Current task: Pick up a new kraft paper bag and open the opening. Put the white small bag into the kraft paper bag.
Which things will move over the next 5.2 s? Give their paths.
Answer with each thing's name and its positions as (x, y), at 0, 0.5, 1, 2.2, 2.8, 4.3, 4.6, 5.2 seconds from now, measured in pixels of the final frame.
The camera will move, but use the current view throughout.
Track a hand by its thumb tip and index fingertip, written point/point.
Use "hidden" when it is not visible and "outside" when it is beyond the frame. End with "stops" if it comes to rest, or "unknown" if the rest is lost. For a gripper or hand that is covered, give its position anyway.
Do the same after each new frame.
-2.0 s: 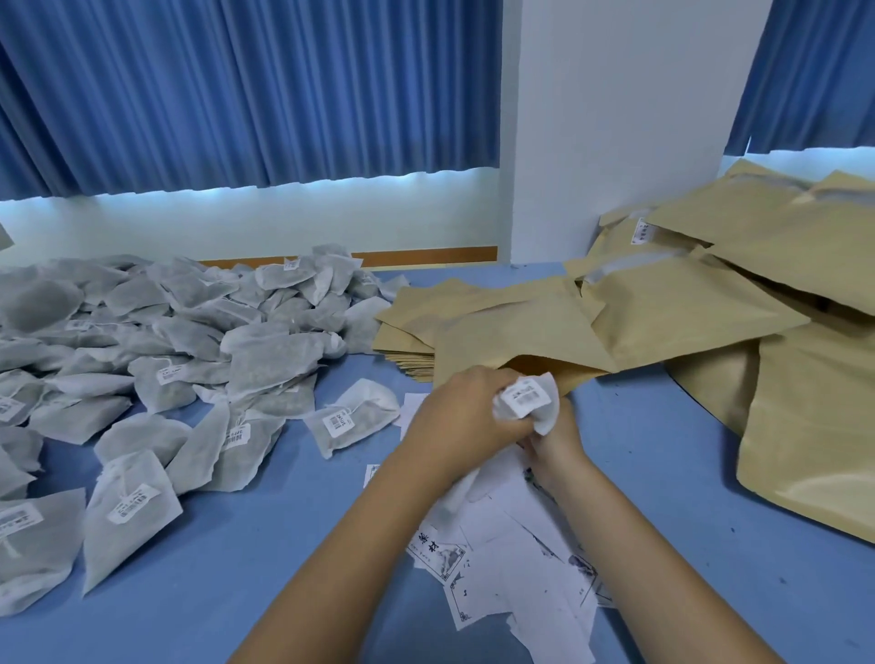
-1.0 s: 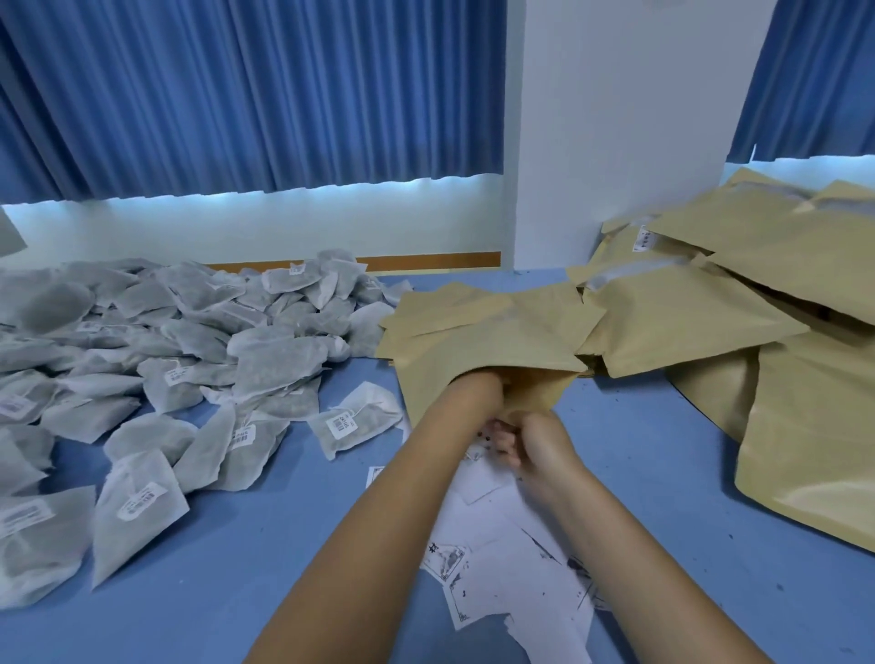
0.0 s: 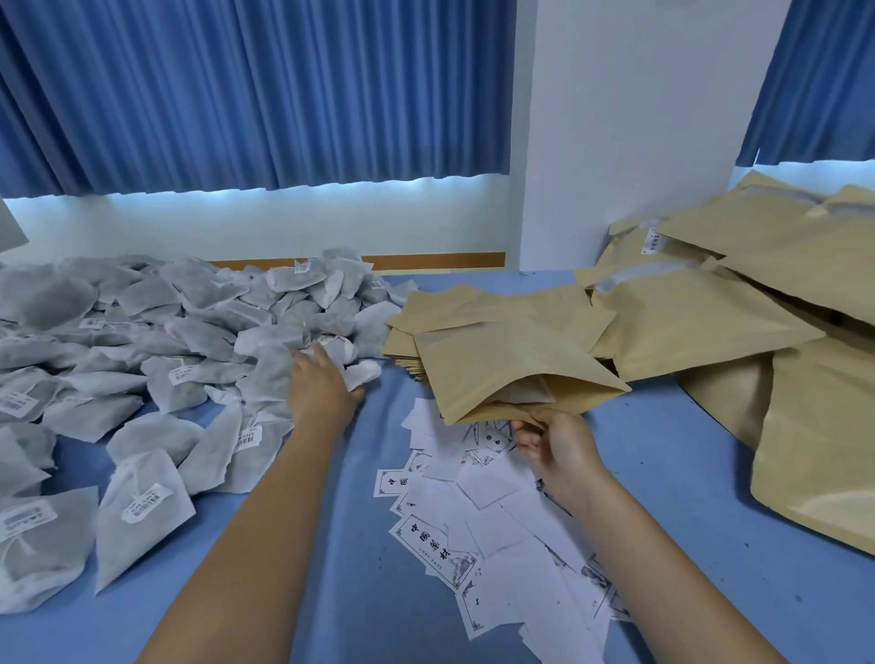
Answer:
kraft paper bag with window: (509, 367) (521, 360) (523, 355) (543, 348) (528, 340) (483, 367) (475, 371) (477, 372)
small bunch of white sachets: (317, 370) (393, 356) (557, 406) hidden hidden hidden hidden hidden
left hand: (365, 387)/(310, 341) (405, 349)/(389, 353) (531, 412)/(546, 390) (545, 426)/(554, 417) (534, 359)/(534, 350) (472, 396)/(473, 398) (465, 399)/(467, 402) (467, 403)/(473, 407)
right hand: (529, 416)/(516, 413) (535, 404)/(522, 401) (538, 418)/(531, 420) (561, 402)/(556, 397) (545, 418)/(544, 407) (539, 398)/(535, 403) (545, 406)/(539, 418) (517, 406)/(520, 410)

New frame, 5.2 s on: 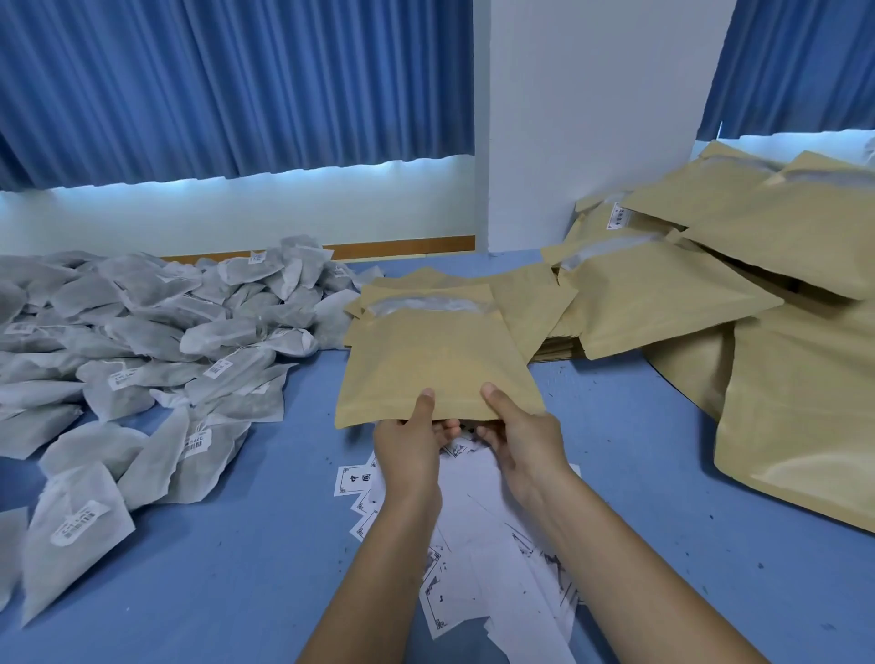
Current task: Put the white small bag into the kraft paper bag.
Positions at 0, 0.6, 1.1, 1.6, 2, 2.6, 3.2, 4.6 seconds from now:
left hand: (429, 392)/(435, 396) (439, 395)/(448, 395) (435, 392)/(432, 400) (431, 390)/(428, 391) (453, 408)/(451, 407) (425, 393)/(426, 395) (398, 393)/(391, 394) (449, 400)/(439, 390)
right hand: (481, 392)/(484, 396) (469, 398)/(477, 391) (476, 385)/(478, 381) (475, 392)/(480, 402) (459, 403)/(464, 411) (468, 395)/(477, 407) (475, 395)/(484, 406) (480, 397)/(485, 405)

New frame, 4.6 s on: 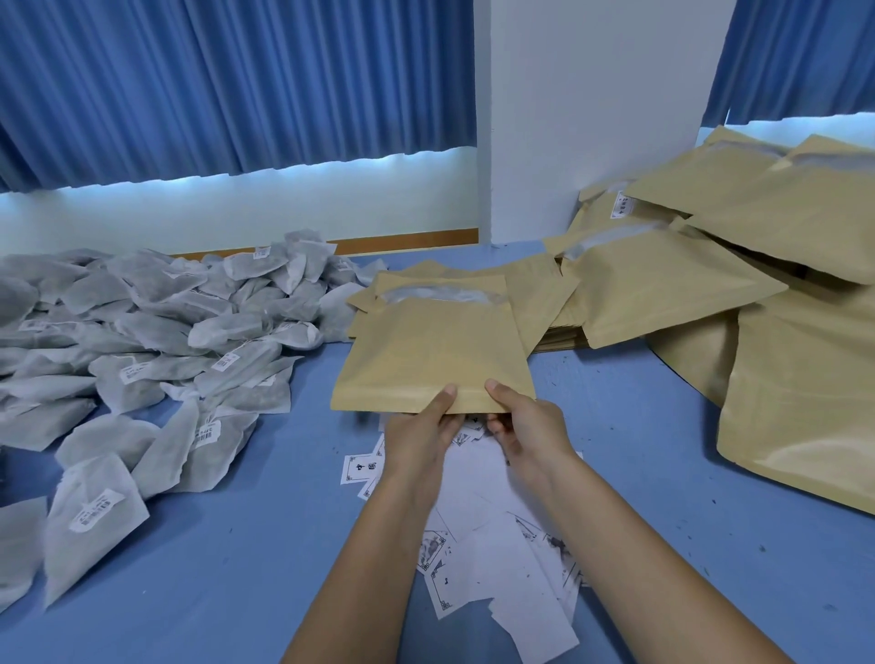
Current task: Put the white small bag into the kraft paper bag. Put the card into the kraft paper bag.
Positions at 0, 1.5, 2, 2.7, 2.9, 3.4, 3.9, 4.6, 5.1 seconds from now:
kraft paper bag with window: (437, 349) outside outside stops
kraft paper bag with window: (536, 293) (536, 293) (536, 293) (479, 325) (458, 327) (448, 330) (448, 341) (446, 302) (450, 346)
left hand: (452, 389)/(443, 380) (861, 259)/(813, 229) (787, 315)/(791, 288) (471, 404)/(470, 369) (471, 417)/(468, 382) (460, 414)/(466, 395) (476, 390)/(473, 393) (472, 389)/(469, 377) (465, 394)/(471, 356)
right hand: (483, 386)/(488, 393) outside (775, 317)/(757, 297) (499, 367)/(488, 354) (481, 398)/(475, 374) (479, 397)/(471, 371) (491, 388)/(486, 385) (491, 383)/(495, 400) (484, 395)/(480, 399)

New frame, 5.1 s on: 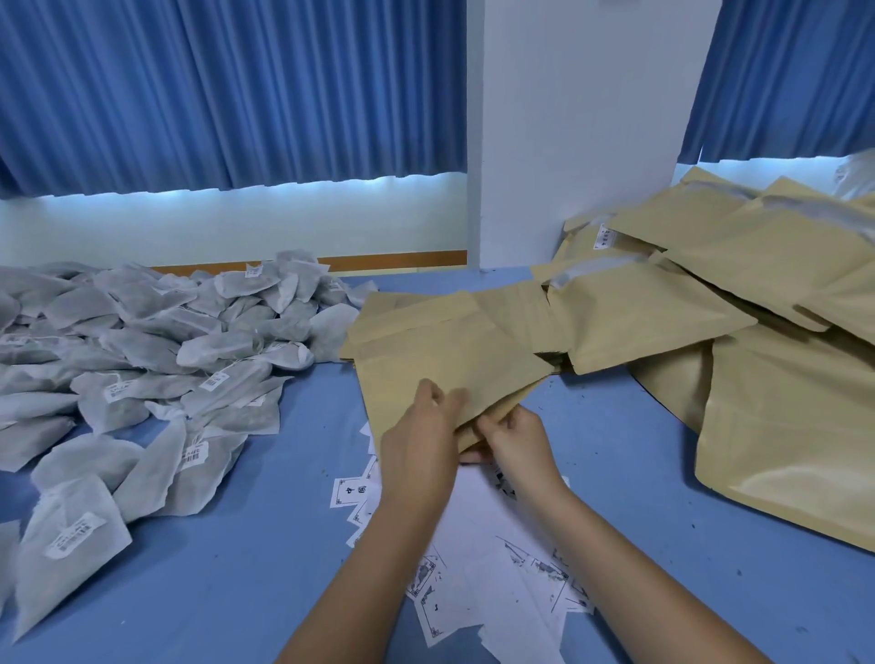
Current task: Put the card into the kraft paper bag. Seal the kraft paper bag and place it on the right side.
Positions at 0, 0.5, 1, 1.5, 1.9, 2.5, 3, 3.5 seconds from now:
kraft paper bag with window: (444, 372) (432, 332) (390, 332) (411, 336) (413, 335) (495, 334) (501, 336) (504, 335)
large bunch of white sachets: (200, 431) (200, 431) (194, 435) (246, 384) (276, 394) (366, 406) (375, 432) (361, 392)
left hand: (456, 418)/(462, 381) (385, 401)/(424, 370) (242, 440)/(173, 424) (290, 384)/(257, 348) (315, 419)/(273, 366) (383, 427)/(347, 382) (416, 479)/(380, 399) (383, 416)/(386, 382)
right hand: (474, 419)/(470, 423) (502, 408)/(473, 368) (427, 385)/(416, 362) (441, 372)/(437, 362) (440, 369)/(434, 362) (500, 363)/(492, 355) (503, 380)/(488, 373) (504, 381)/(494, 366)

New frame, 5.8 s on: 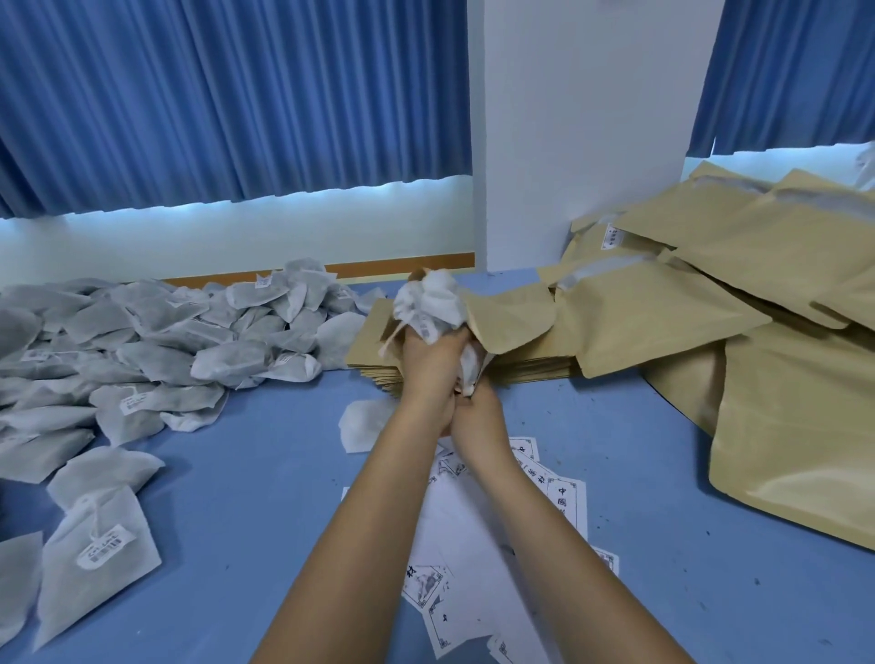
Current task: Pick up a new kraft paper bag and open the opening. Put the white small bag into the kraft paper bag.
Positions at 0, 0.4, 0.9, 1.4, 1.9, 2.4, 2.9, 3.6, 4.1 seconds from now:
kraft paper bag with window: (485, 326) (461, 340) (469, 341) (494, 339) (441, 355) (480, 351) (489, 348) (478, 344) (449, 350)
large bunch of white sachets: (435, 312) (460, 333) (470, 338) (489, 343) hidden hidden hidden hidden hidden
single white sachet: (365, 424) (365, 424) (385, 413) (401, 404) hidden hidden hidden hidden hidden
white printed card: hidden hidden hidden hidden hidden (445, 443) (447, 435) (489, 379) (468, 389)
left hand: (440, 294)/(438, 283) (452, 341)/(441, 329) (406, 379)/(420, 387) (382, 421)/(374, 417) (461, 364)/(453, 340) (448, 454)/(434, 425) (437, 443)/(446, 419) (470, 375)/(493, 368) (437, 383)/(442, 386)
right hand: (454, 387)/(442, 388) (468, 390)/(456, 365) (499, 382)/(483, 368) (512, 390)/(500, 374) (459, 415)/(446, 405) (493, 410)/(478, 388) (496, 406)/(493, 389) (494, 394)/(480, 379) (486, 416)/(481, 404)

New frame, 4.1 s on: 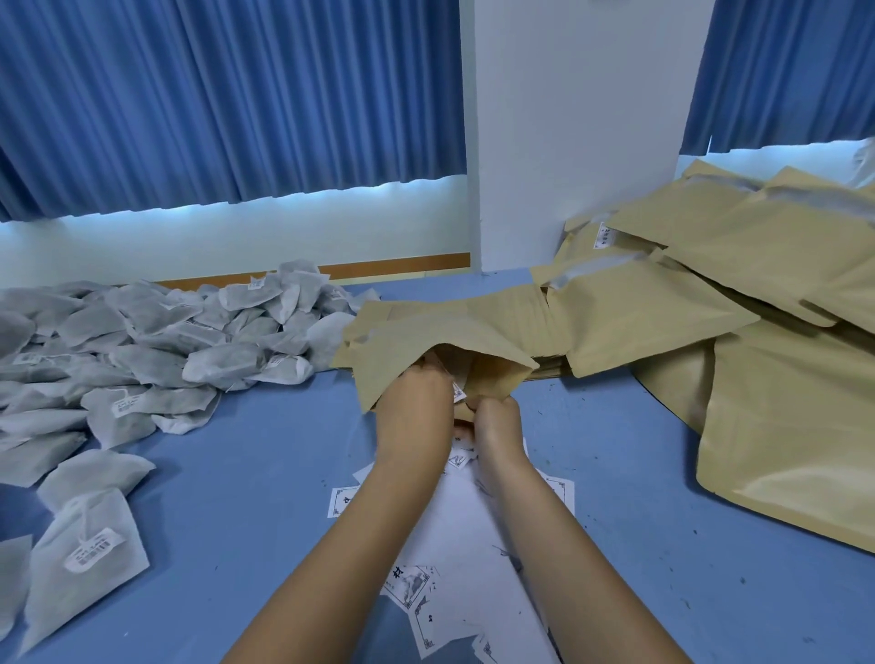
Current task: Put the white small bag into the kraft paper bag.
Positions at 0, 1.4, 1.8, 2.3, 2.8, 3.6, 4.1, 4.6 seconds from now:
kraft paper bag with window: (437, 350) (435, 372) (433, 375) (443, 374) (438, 374) (432, 378) (441, 374) (441, 380)
white printed card: (457, 389) (432, 389) hidden hidden hidden hidden hidden hidden
left hand: (426, 383)/(431, 387) (462, 451)/(462, 427) (446, 446)/(426, 417) (452, 456)/(460, 437) (429, 423)/(447, 387) (404, 415)/(406, 376) (403, 425)/(421, 385) (449, 434)/(447, 416)
right hand: (475, 417)/(470, 405) (471, 427)/(468, 426) (459, 423)/(457, 411) (469, 422)/(463, 423) (464, 418)/(451, 405) (437, 441)/(429, 428) (437, 421)/(439, 413) (452, 428)/(458, 434)

